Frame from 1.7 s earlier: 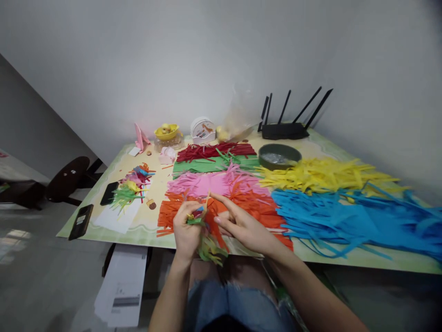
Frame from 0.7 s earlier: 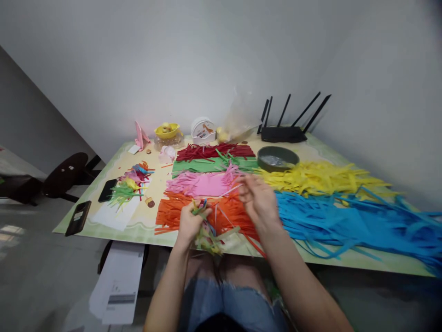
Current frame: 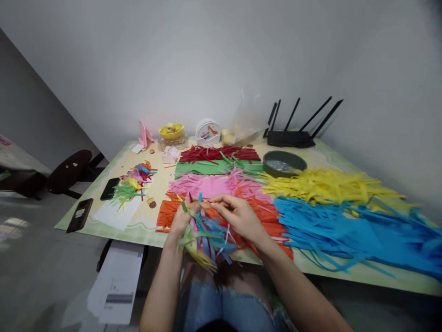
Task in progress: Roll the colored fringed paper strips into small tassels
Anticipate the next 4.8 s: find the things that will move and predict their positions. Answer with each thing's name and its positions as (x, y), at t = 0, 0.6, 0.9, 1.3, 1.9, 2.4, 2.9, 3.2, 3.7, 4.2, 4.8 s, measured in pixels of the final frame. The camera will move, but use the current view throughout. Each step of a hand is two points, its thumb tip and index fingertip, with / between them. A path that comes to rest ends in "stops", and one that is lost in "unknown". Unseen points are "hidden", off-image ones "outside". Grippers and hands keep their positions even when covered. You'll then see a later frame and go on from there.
multicolored bunch of paper tassels: (205, 235) (207, 237) (210, 242) (205, 230) (207, 223) stops
needle with white string: (209, 203) (210, 205) (217, 200) (224, 190) (210, 209) (212, 208) (213, 207) (214, 207) (212, 207) (212, 208) (211, 204)
left hand: (200, 204)/(203, 216) (211, 208)/(209, 220) (218, 213)/(214, 219) (199, 201)/(205, 200) (192, 216)/(202, 197) (193, 215)/(204, 197) (196, 208)/(206, 197) (199, 207)/(207, 199) (199, 208)/(208, 201) (197, 209)/(207, 201) (203, 213)/(211, 207)
right hand: (212, 204)/(209, 207) (212, 205)/(207, 201) (219, 198)/(221, 200) (229, 192)/(226, 192) (211, 209)/(216, 208) (212, 208)/(218, 206) (213, 207)/(218, 202) (214, 207)/(220, 202) (213, 209)/(219, 203) (212, 210)/(219, 204) (211, 204)/(209, 200)

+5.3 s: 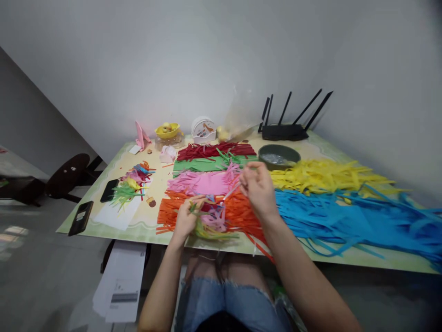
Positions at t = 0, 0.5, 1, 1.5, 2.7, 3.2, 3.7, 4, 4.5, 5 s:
multicolored bunch of paper tassels: (210, 220) (208, 224) (200, 213) (208, 219) (208, 213) stops
needle with white string: (238, 184) (200, 201) (216, 181) (209, 189) (211, 203) (211, 203) (210, 202) (211, 202) (210, 199) (212, 194)
left hand: (204, 203)/(210, 205) (212, 212)/(202, 218) (184, 196)/(188, 198) (209, 201)/(209, 200) (203, 200)/(203, 197) (202, 199)/(203, 197) (203, 200)/(203, 198) (203, 200)/(203, 198) (203, 204)/(206, 200) (201, 209)/(210, 204)
right hand: (237, 172)/(239, 172) (200, 204)/(200, 204) (215, 184)/(217, 184) (211, 189)/(212, 188) (210, 203)/(216, 199) (209, 203)/(215, 199) (210, 204)/(214, 199) (211, 204)/(215, 200) (210, 200)/(214, 195) (213, 194)/(212, 191)

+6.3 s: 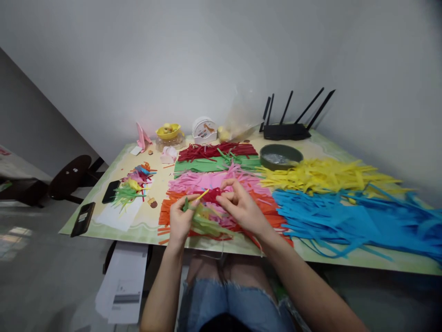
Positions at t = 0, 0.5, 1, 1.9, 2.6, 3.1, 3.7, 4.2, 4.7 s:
multicolored bunch of paper tassels: (209, 215) (207, 217) (209, 216) (209, 214) (205, 214) (206, 216) (207, 218) (219, 218) (207, 224)
needle with white string: (216, 198) (213, 205) (212, 200) (206, 194) (209, 203) (206, 204) (208, 205) (212, 195) (231, 178)
left hand: (200, 201)/(200, 198) (199, 202)/(201, 198) (200, 212)/(212, 203) (206, 206)/(207, 199) (194, 199)/(193, 197) (197, 203)/(197, 203) (195, 203)/(197, 203) (210, 213)/(212, 213) (141, 201)/(146, 192)
right hand: (215, 197)/(218, 192) (211, 205)/(219, 201) (211, 200)/(210, 198) (207, 197)/(206, 199) (210, 201)/(215, 198) (208, 204)/(214, 202) (208, 206)/(212, 202) (213, 193)/(217, 194) (236, 165)/(240, 167)

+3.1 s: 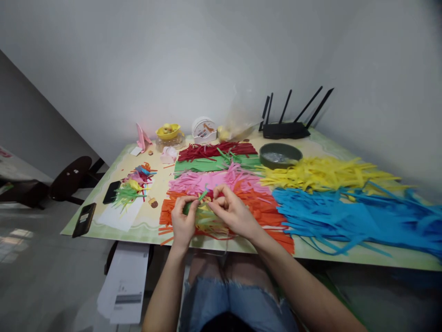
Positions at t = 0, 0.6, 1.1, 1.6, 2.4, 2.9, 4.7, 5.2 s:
multicolored bunch of paper tassels: (207, 216) (208, 218) (220, 218) (208, 224) (208, 224) (208, 224) hidden hidden
multicolored bunch of paper tassels: (135, 184) (135, 184) (135, 184) (135, 184) (135, 180) (134, 182) (207, 234) (210, 234)
needle with white string: (207, 203) (209, 204) (212, 194) (231, 177) hidden hidden (206, 202) (215, 202)
left hand: (197, 202)/(198, 202) (196, 202)/(197, 202) (210, 212)/(212, 211) (142, 201)/(147, 192) (140, 191)/(145, 184) (142, 186)/(146, 177) (196, 201)/(198, 209) unknown
right hand: (209, 203)/(214, 201) (208, 205)/(213, 200) (213, 192)/(217, 193) (236, 164)/(239, 166) (152, 177)/(154, 174) (150, 182)/(152, 180) (207, 201)/(205, 204) (217, 203)/(214, 207)

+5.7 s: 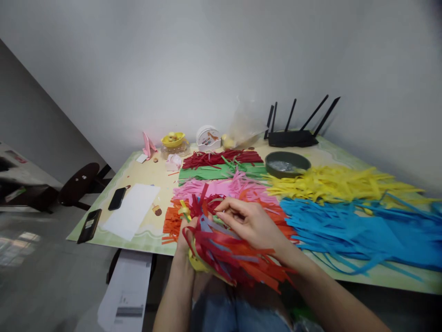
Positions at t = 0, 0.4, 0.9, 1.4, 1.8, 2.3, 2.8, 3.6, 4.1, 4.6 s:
multicolored bunch of paper tassels: (216, 246) (220, 240) (219, 240) (222, 243) (211, 229) (209, 230) (209, 242) (207, 234) (209, 231) (215, 229)
needle with white string: (215, 214) (216, 213) (221, 208) (225, 207) (261, 182) (214, 197) (206, 214) (208, 219) (212, 209) (229, 187)
left hand: (202, 211)/(208, 220) (207, 218)/(204, 210) (213, 220)/(213, 210) (213, 220)/(213, 212) (198, 211)/(196, 204) (197, 212)/(194, 204) (194, 212)/(196, 210) (195, 222)/(197, 217) (208, 228)/(212, 222) (203, 217)/(203, 206)
right hand: (218, 214)/(216, 220) (217, 211)/(217, 211) (223, 207)/(226, 212) (224, 207)/(228, 208) (276, 164)/(282, 168) (215, 199)/(218, 199) (208, 214)/(211, 220) (211, 218)/(214, 223) (210, 209)/(215, 212) (232, 186)/(231, 187)

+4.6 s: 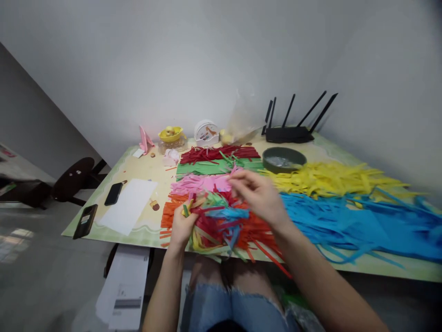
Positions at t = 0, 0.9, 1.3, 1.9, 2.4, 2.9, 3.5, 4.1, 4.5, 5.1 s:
needle with white string: (229, 181) (207, 214) (208, 212) (210, 212) (210, 211) (214, 205) (303, 151) (205, 193) (208, 202) (211, 202)
left hand: (202, 211)/(201, 200) (197, 211)/(194, 205) (195, 217)/(198, 210) (198, 213)/(198, 208) (195, 215)/(198, 210) (202, 221)/(213, 213) (200, 209)/(201, 202) (197, 205)/(199, 201) (195, 203)/(195, 200) (199, 209)/(203, 205)
right hand: (232, 180)/(231, 181) (210, 213)/(216, 212) (210, 211)/(217, 210) (211, 211)/(219, 211) (210, 211)/(217, 209) (212, 204)/(212, 206) (326, 134)/(329, 140) (206, 192)/(205, 195) (210, 203)/(207, 191) (212, 201)/(208, 191)

